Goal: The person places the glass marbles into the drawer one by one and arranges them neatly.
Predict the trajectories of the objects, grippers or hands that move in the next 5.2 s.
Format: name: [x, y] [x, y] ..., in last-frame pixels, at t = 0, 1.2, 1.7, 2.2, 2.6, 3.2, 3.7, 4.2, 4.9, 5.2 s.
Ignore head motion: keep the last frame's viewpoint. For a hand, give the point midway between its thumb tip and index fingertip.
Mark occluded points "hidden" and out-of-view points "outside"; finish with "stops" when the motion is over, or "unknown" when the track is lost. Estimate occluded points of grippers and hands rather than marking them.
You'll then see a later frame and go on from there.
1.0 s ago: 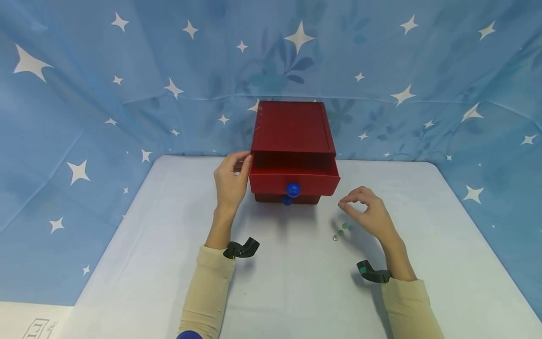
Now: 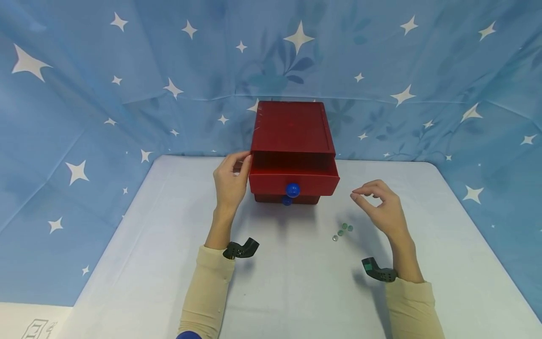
clear glass marble: [352, 194] [354, 180] [349, 174] [344, 168] [338, 168] [332, 167] [331, 167] [331, 168] hidden hidden
right hand: [359, 194] [362, 182] [357, 175] [352, 169] [346, 169] [337, 168] [339, 170] [338, 169] [341, 169] [344, 169]

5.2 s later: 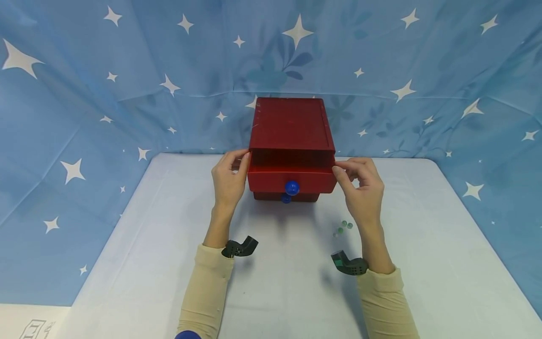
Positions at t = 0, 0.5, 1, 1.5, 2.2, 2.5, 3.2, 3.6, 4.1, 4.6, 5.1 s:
right hand: [343, 167] [349, 166] [355, 165] [353, 169] [356, 179] [356, 183] [351, 192] [350, 196] [349, 202] [349, 209] [348, 213]

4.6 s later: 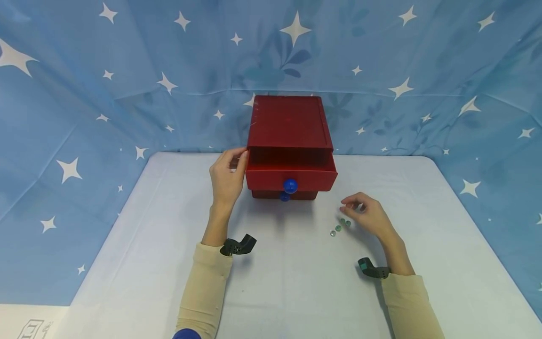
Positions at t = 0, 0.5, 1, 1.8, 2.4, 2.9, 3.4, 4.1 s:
right hand: [347, 207] [346, 211] [346, 216] [347, 221] [347, 223] [347, 222] stops

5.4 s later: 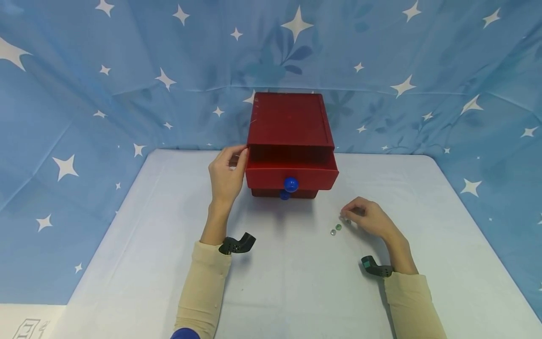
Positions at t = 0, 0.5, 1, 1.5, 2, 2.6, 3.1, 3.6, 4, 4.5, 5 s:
greenish glass marble: [342, 215] [346, 209] [347, 203] [348, 199] [350, 195] [350, 193] [350, 192] [356, 185] [358, 181] [356, 181] [352, 180]
right hand: [349, 214] [352, 207] [354, 203] [356, 200] [358, 196] [357, 194] [357, 192] [364, 186] [365, 183] [363, 183] [360, 182]

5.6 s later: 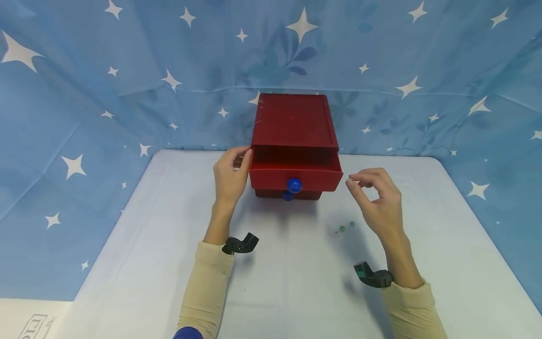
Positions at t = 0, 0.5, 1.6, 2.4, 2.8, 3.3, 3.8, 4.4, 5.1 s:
greenish glass marble: [348, 179] [347, 172] [332, 164] [333, 164] hidden hidden hidden hidden hidden
right hand: [355, 180] [354, 174] [340, 165] [340, 166] [341, 166] [348, 168] [354, 173] [359, 177] [361, 179]

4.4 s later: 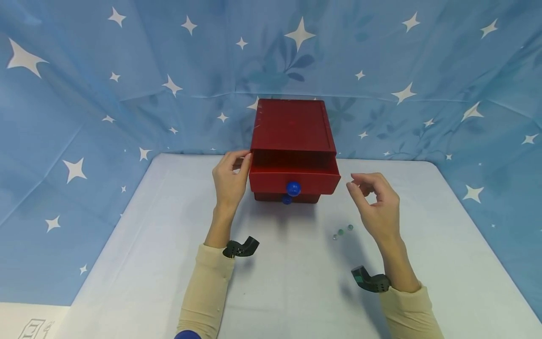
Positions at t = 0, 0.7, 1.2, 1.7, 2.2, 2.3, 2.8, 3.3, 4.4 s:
right hand: [356, 180] [358, 182] [355, 185] [352, 188] [343, 194] [340, 195] [339, 197] [338, 203] [340, 215]

